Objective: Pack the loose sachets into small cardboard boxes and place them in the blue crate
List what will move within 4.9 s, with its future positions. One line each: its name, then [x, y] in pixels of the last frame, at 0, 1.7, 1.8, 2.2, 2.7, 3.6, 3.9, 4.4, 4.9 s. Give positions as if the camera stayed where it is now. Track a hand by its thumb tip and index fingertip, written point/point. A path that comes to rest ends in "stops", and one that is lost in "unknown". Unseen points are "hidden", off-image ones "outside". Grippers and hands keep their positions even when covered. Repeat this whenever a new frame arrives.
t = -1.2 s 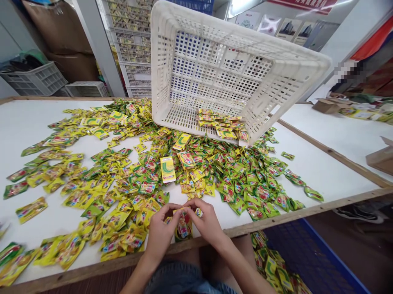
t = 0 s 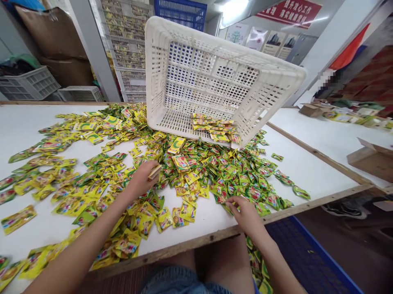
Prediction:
small yellow-green cardboard box: [154, 172] hidden [178, 225] [177, 228] [178, 226] [180, 226] [180, 226] [179, 226] [178, 223]
bunch of yellow and green sachets: hidden [201, 221] [200, 222] [197, 217] [199, 209] [187, 206] [186, 206] [183, 206] [181, 206]
right hand: [227, 204]/[224, 206] [207, 221]/[212, 228] [206, 226]/[211, 232] [203, 222]/[208, 228] [200, 213]/[199, 202] [196, 206]/[189, 205] [194, 206]/[190, 207] [191, 206]/[180, 203] [181, 202]/[179, 197]

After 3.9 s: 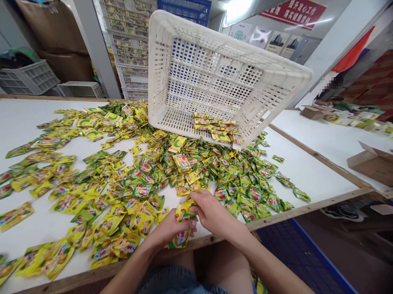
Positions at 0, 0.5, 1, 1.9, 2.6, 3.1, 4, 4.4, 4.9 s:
small yellow-green cardboard box: [181, 227] [180, 227] [179, 223] [175, 227] [173, 227] [177, 230] hidden hidden hidden
small yellow-green cardboard box: [182, 163] [182, 163] [182, 163] [182, 163] [182, 163] [182, 163] [170, 169] [155, 199] [157, 216]
bunch of yellow and green sachets: hidden hidden hidden hidden hidden hidden [203, 200] [204, 198] [181, 223]
left hand: [197, 223]/[194, 220] [194, 222]/[193, 219] [192, 219]/[191, 215] [176, 216]/[175, 213] [172, 214]/[173, 212] [174, 218]/[177, 213] [175, 169]/[172, 166] [162, 196]/[163, 192] [166, 211]/[166, 205]
right hand: [196, 207]/[191, 207] [193, 206]/[182, 203] [183, 202]/[180, 197] [181, 213]/[179, 212] [177, 210]/[176, 212] [186, 215]/[181, 213] [205, 201]/[209, 193] [203, 197]/[204, 198] [182, 222]/[183, 218]

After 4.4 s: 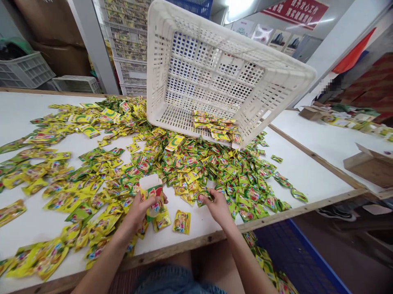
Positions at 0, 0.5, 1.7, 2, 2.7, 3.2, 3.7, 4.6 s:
small yellow-green cardboard box: [153, 198] [155, 216] [172, 222] [173, 223] [177, 225] [176, 226] [179, 222] [175, 225]
bunch of yellow and green sachets: [203, 198] [179, 223] [190, 211] [190, 213] [182, 213] hidden hidden hidden
left hand: [160, 196]/[161, 191] [164, 212]/[164, 205] [178, 230]/[179, 217] unknown
right hand: [202, 197]/[203, 198] [180, 222]/[181, 218] [188, 208]/[185, 210] [188, 215]/[185, 209] [187, 211]/[178, 209] [180, 213]/[180, 220] [187, 212]/[192, 205] [182, 210]/[179, 206]

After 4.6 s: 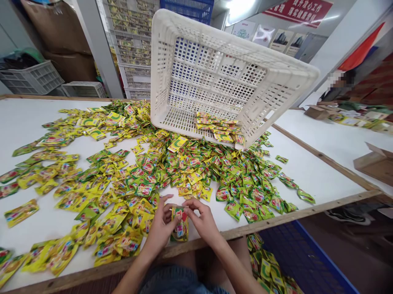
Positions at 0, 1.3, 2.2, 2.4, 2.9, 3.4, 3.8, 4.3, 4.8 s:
small yellow-green cardboard box: [179, 224] [179, 225] [183, 218] [183, 215] [192, 209] [193, 208] [195, 211] [218, 213] hidden
left hand: [182, 215]/[178, 202] [178, 217]/[177, 205] [183, 214]/[176, 199] [183, 213]/[176, 200] [193, 214]/[188, 202] [193, 214]/[190, 205] [195, 209]/[193, 208] [222, 215]/[220, 204] [183, 147]/[180, 142]
right hand: [186, 209]/[183, 205] [184, 213]/[182, 208] [193, 209]/[191, 197] [191, 212]/[189, 200] [194, 207]/[192, 204] [202, 203]/[201, 199] [201, 205]/[198, 204] [225, 211]/[221, 207] [270, 239]/[267, 232]

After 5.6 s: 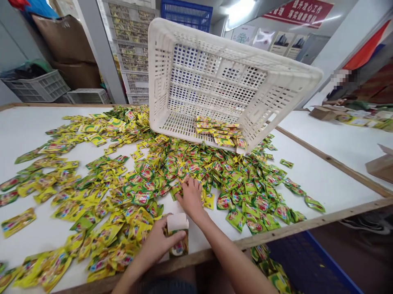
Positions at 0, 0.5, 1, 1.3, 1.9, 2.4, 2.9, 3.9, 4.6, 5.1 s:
bunch of yellow and green sachets: [182, 189] [192, 209] [200, 210] [201, 209] [186, 216] [182, 213] [184, 215] hidden hidden hidden
left hand: [186, 233]/[184, 227] [182, 217]/[185, 211] [185, 219]/[184, 209] [200, 233]/[198, 225] [202, 236]/[199, 232] [195, 225]/[194, 226] [195, 228]/[194, 224] [193, 231]/[192, 217] [183, 231]/[176, 217] [182, 228]/[184, 224]
right hand: [178, 194]/[181, 188] [188, 216]/[189, 201] [201, 210]/[202, 203] [206, 209]/[203, 203] [195, 221]/[183, 210] [187, 213]/[184, 212] [185, 218]/[190, 218] [180, 223]/[182, 230] [189, 226]/[187, 219] [186, 224]/[182, 222]

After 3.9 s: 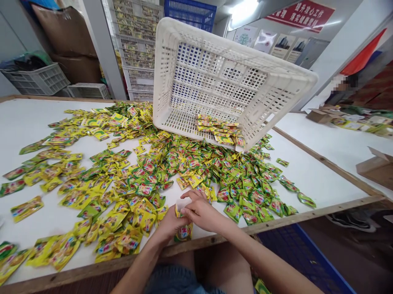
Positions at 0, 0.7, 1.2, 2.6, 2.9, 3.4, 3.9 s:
left hand: [194, 218]/[193, 206] [185, 217]/[178, 206] [184, 214]/[186, 211] [176, 163]/[178, 160] [188, 138]/[185, 130] [201, 115]/[195, 111] [212, 116]/[209, 113]
right hand: [183, 210]/[184, 217] [191, 213]/[188, 208] [188, 211]/[184, 209] [257, 195]/[253, 190] [243, 141]/[246, 137] [236, 118]/[240, 115] [228, 122]/[229, 122]

